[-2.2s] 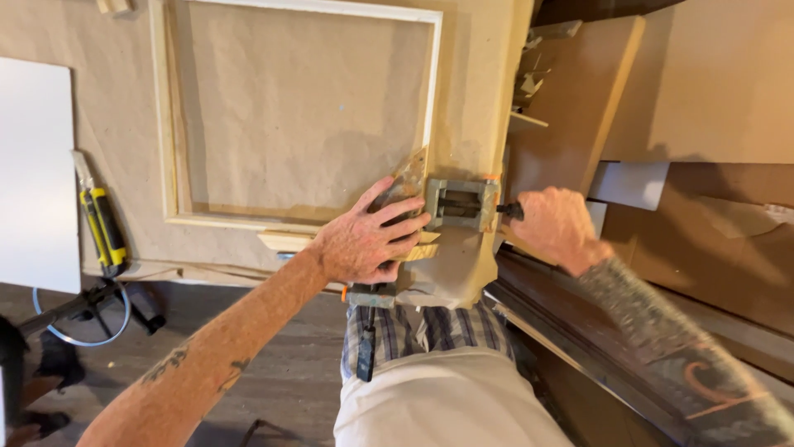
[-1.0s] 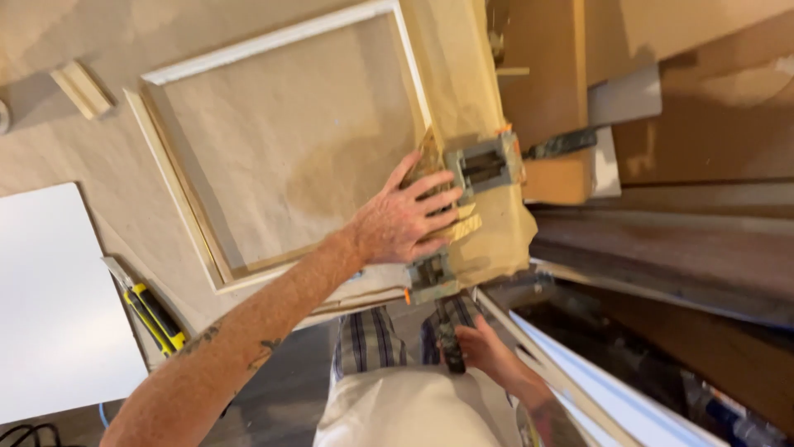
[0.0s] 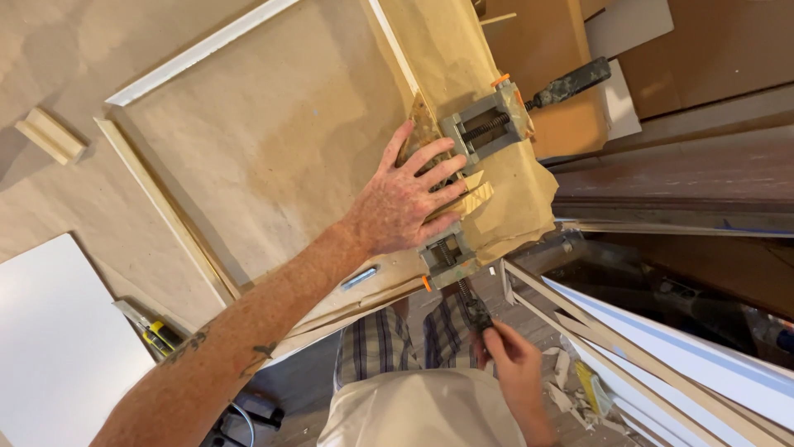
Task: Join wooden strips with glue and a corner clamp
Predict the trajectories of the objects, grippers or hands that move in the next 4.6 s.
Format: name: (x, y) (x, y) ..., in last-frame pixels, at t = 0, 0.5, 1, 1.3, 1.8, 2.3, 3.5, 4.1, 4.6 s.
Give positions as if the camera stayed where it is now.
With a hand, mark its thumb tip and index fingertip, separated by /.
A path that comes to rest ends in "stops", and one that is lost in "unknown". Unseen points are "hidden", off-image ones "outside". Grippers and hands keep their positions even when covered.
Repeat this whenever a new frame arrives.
mitered scrap wood strip: (466, 200) (446, 209) (412, 233) (401, 242) (400, 245) (372, 261) (355, 259) stops
L-shaped wooden frame half: (231, 303) (231, 303) (226, 281) (230, 280) (237, 279) (273, 263) (316, 220) (234, 256) (208, 248)
gray clamp screw with black handle: (455, 276) (454, 254) stops
left hand: (462, 212)/(458, 187) (453, 214)/(466, 171) (359, 246)/(369, 241) (364, 244)/(371, 237) (366, 245)/(374, 235) (462, 222)/(478, 186) (475, 196)/(501, 174) (436, 225)/(466, 181) (436, 226)/(454, 182)
right hand: (487, 333)/(476, 325) (417, 264)/(475, 206) (422, 247)/(473, 200) (421, 249)/(456, 209) (425, 246)/(455, 210) (430, 244)/(458, 214) (426, 250)/(453, 213) (469, 201)/(472, 188) (469, 180)/(478, 174)

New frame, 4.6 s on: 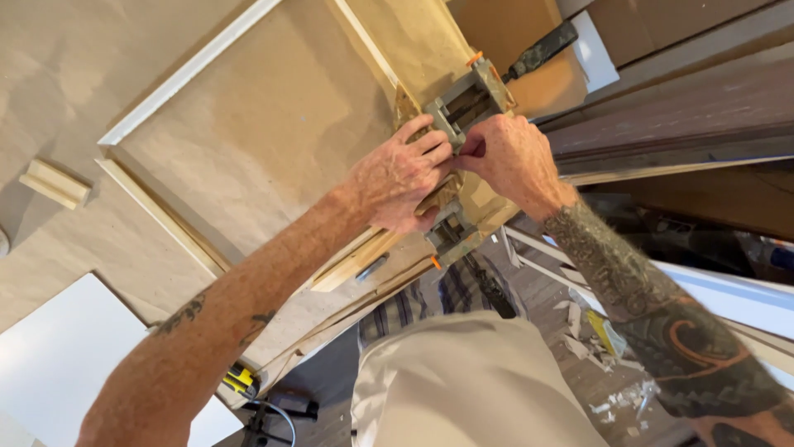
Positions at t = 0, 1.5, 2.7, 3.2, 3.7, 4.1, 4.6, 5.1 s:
mitered scrap wood strip: (360, 257) (393, 235) (394, 236) (402, 237) (394, 238) stops
L-shaped wooden frame half: (223, 272) (267, 273) (270, 264) (262, 271) (271, 267) stops
left hand: (430, 214)/(440, 170) (358, 253)/(365, 241) (362, 247)/(372, 240) (364, 247)/(373, 240) (363, 251)/(371, 243) stops
right hand: (454, 166)/(461, 159) (425, 229)/(444, 198) (427, 228)/(447, 197) (425, 228)/(444, 197) (427, 231)/(448, 198) (447, 226)/(456, 195) (473, 206)/(488, 159) (501, 212)/(513, 167)

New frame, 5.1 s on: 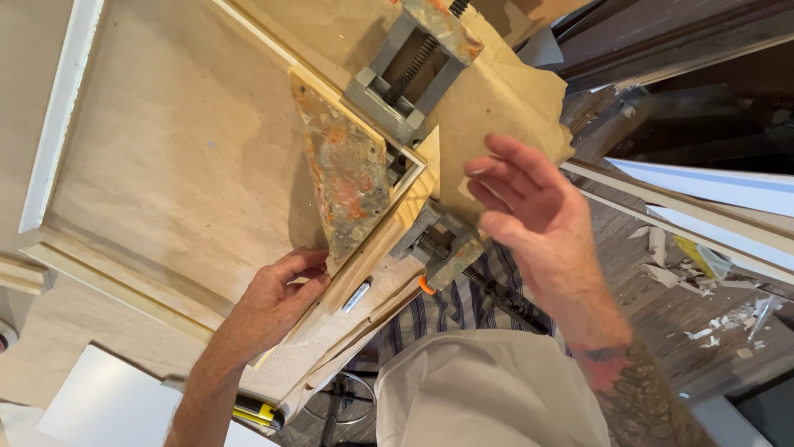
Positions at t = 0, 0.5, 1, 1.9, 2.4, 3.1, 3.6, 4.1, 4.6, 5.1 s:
mitered scrap wood strip: (382, 236) (372, 247) (369, 249) (364, 247) (364, 247) (362, 250) (359, 254) (355, 265) stops
L-shaped wooden frame half: (211, 334) (214, 340) (216, 342) (210, 341) (210, 340) (202, 337) (211, 341) (246, 353) stops
gray clamp screw with black handle: (443, 27) (443, 27) (443, 27) (443, 27) (443, 27) (443, 27) (443, 27) (443, 27) (443, 27) (483, 13)
left hand: (326, 279)/(338, 262) (327, 278)/(337, 256) (322, 278)/(337, 260) (322, 279)/(337, 261) (321, 278)/(337, 261) (318, 279)/(332, 262) (317, 276)/(332, 252) (308, 267)/(306, 237) (498, 327)/(492, 297) (523, 293)/(523, 304)
right hand: (477, 221)/(490, 144) (582, 198)/(534, 173) (500, 331)/(510, 281) (516, 293)/(509, 299) (505, 324)/(512, 291) (505, 286)/(491, 328) (441, 210)/(479, 206) (510, 182)/(501, 151) (557, 275)/(533, 261) outside

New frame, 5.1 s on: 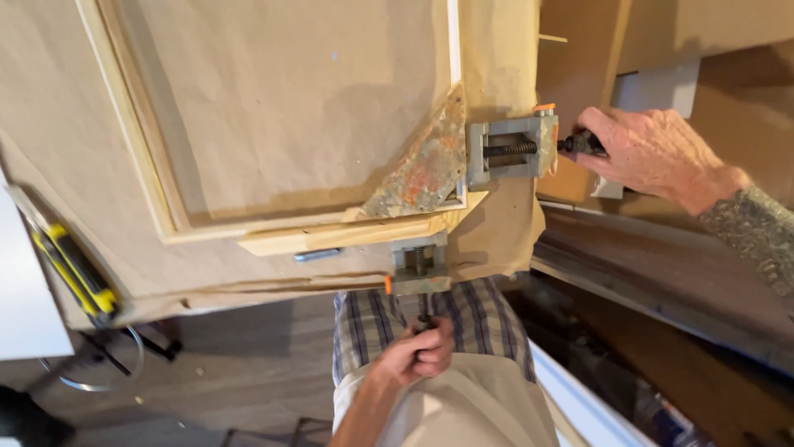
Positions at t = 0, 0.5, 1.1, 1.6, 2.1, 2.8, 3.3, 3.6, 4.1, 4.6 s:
gray clamp screw with black handle: (546, 145) (532, 138) (532, 129) (552, 137) (552, 137) (552, 137) (543, 121) (536, 125) (549, 109) (549, 109)
gray clamp screw with black handle: (422, 286) (411, 282) (413, 275) (415, 272) (412, 268) (418, 275) (417, 276) (414, 279) (401, 288) (401, 288)
strip of metal brad nails: (319, 255) (319, 255) (319, 255) (319, 255) (319, 255) (319, 255) (319, 255) (319, 255) (308, 254) (385, 433)
left hand: (442, 332)/(429, 341) (430, 315)/(427, 348) (426, 310)/(422, 339) (438, 304)/(428, 336) (437, 301)/(436, 326) (449, 316)/(434, 338) (444, 313)/(424, 338) (446, 313)/(417, 323) (314, 272)/(316, 246) (387, 446)/(383, 411)
right hand: (568, 153)/(592, 126) (571, 142)/(597, 147) (564, 145)/(596, 142) (468, 241)/(475, 183) (504, 240)/(491, 201) (647, 193)/(623, 216) (583, 126)/(606, 138) (579, 148)/(602, 131) (584, 313)/(587, 350) outside

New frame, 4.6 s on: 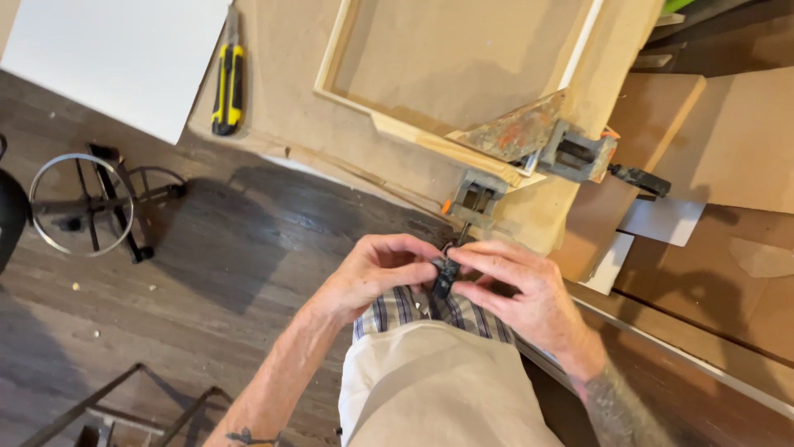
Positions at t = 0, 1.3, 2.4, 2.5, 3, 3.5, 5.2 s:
strip of metal brad nails: (443, 260) (475, 296) (410, 162) stops
left hand: (438, 272)/(441, 253) (461, 290)/(470, 282) (522, 167)/(523, 164) (525, 165)/(523, 166) (517, 161)/(525, 170) (514, 159)/(523, 168) (520, 161)/(527, 169)
right hand: (457, 284)/(448, 255) (479, 292)/(487, 291) (542, 162)/(537, 159) (539, 165)/(533, 162) (539, 172)/(532, 161) (538, 165)/(535, 159) (550, 171)/(548, 163)

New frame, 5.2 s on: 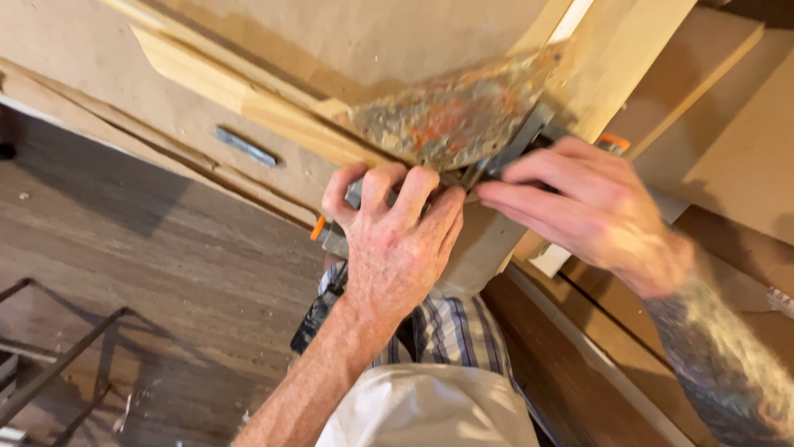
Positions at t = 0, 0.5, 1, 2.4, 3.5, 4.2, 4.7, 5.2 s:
wooden-handled hammer: hidden hidden hidden (531, 269) (553, 332) (504, 286) (550, 301) (611, 318)
left hand: (445, 184)/(451, 202) (454, 173)/(461, 196) (463, 192)/(461, 210) (463, 190)/(460, 204) (439, 186)/(502, 101) (458, 199)/(497, 103) (455, 199)/(495, 105) (451, 201)/(497, 106)
right hand: (498, 193)/(499, 177) outside unknown

